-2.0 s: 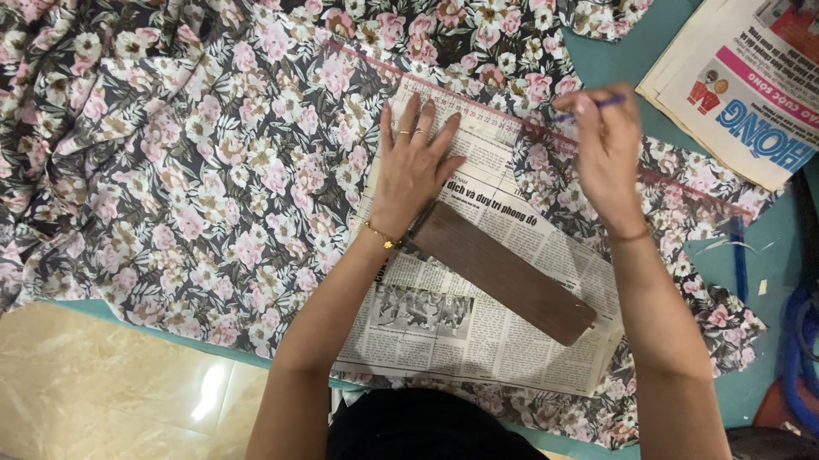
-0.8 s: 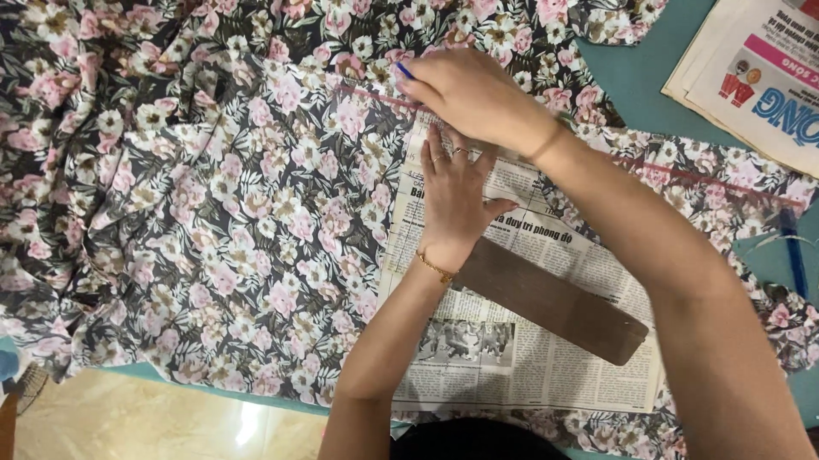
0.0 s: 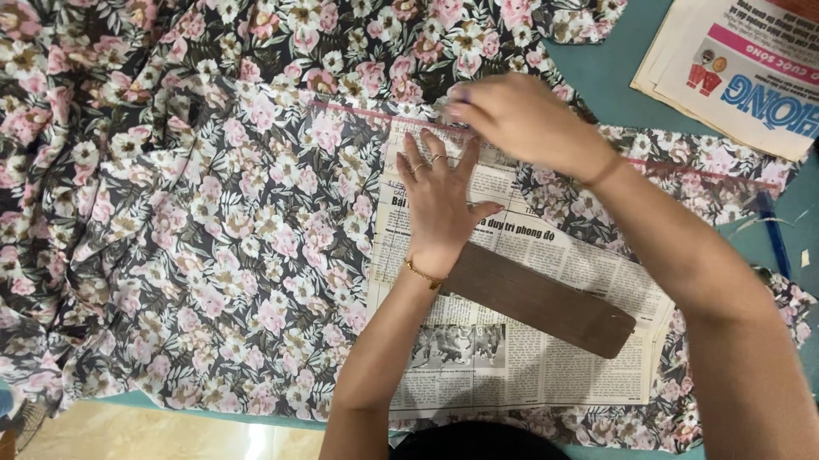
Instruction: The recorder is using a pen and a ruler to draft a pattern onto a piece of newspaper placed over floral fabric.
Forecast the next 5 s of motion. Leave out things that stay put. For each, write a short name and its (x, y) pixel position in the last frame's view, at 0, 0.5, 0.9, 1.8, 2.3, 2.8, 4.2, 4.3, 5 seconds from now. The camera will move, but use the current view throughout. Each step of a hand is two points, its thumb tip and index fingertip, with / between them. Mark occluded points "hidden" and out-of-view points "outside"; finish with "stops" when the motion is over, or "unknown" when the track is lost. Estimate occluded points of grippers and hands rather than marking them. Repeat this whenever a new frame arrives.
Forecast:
blue ballpoint pen: (454, 105) (534, 121) (496, 105) (413, 76) (523, 117) (632, 147) (706, 126) (711, 140) (565, 138)
long clear ruler with red edge: (544, 151) (544, 151) (544, 151) (544, 151) (544, 151) (537, 149) (648, 102) (632, 117) (627, 114)
left hand: (506, 209)/(473, 132) (523, 195)/(479, 143) (529, 203)/(496, 145) (530, 209)/(504, 142) (523, 203)/(498, 145) (521, 205)/(500, 155) (499, 222)/(497, 199) (492, 224)/(491, 191) (491, 222)/(489, 176)
right hand: (450, 108)/(467, 121) (528, 122)/(519, 134) (484, 111)/(497, 126) (405, 90)/(424, 103) (514, 112)/(502, 127) (577, 164)/(590, 138) (672, 122)/(683, 117) (682, 121)/(676, 119) (546, 135)/(554, 140)

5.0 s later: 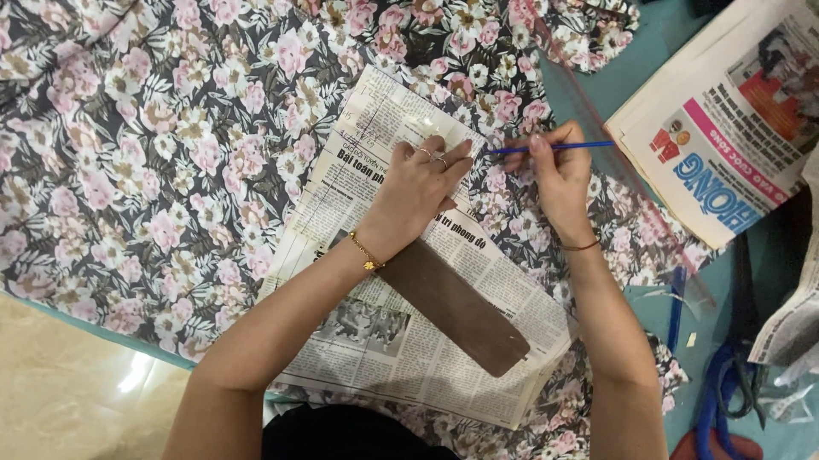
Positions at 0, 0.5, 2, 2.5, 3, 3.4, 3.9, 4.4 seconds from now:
blue ballpoint pen: (550, 147) (539, 160) (547, 154) (548, 154) (552, 154) (533, 160) stops
left hand: (451, 207)/(466, 159) (456, 209)/(468, 162) (459, 209)/(473, 155) (459, 209)/(473, 155) (458, 207)/(472, 154) (458, 202)/(466, 169) (452, 188)/(468, 169) (451, 191)/(468, 170)
right hand: (534, 138)/(539, 146) (523, 151)/(527, 155) (532, 140)/(536, 146) (536, 140)/(538, 145) (537, 138)/(539, 143) (518, 151)/(521, 158) stops

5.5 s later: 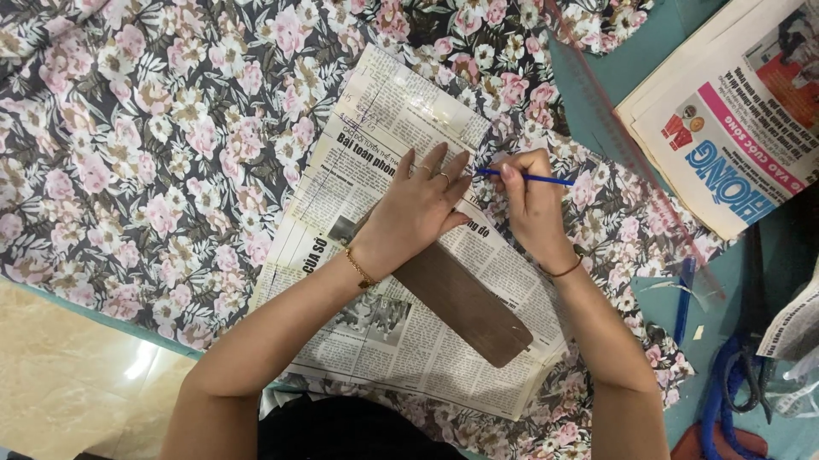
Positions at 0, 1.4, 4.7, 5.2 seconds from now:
blue ballpoint pen: (525, 176) (551, 278) (436, 453) (436, 453)
right hand: (507, 164)/(510, 169) (544, 231)/(533, 242) outside outside

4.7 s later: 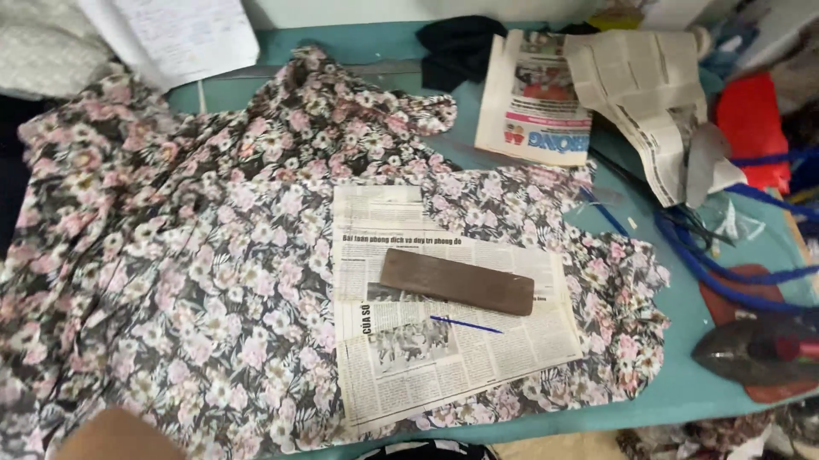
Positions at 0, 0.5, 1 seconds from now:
right hand: (763, 426)/(805, 409) (682, 439)/(733, 399) (513, 369)/(533, 334)

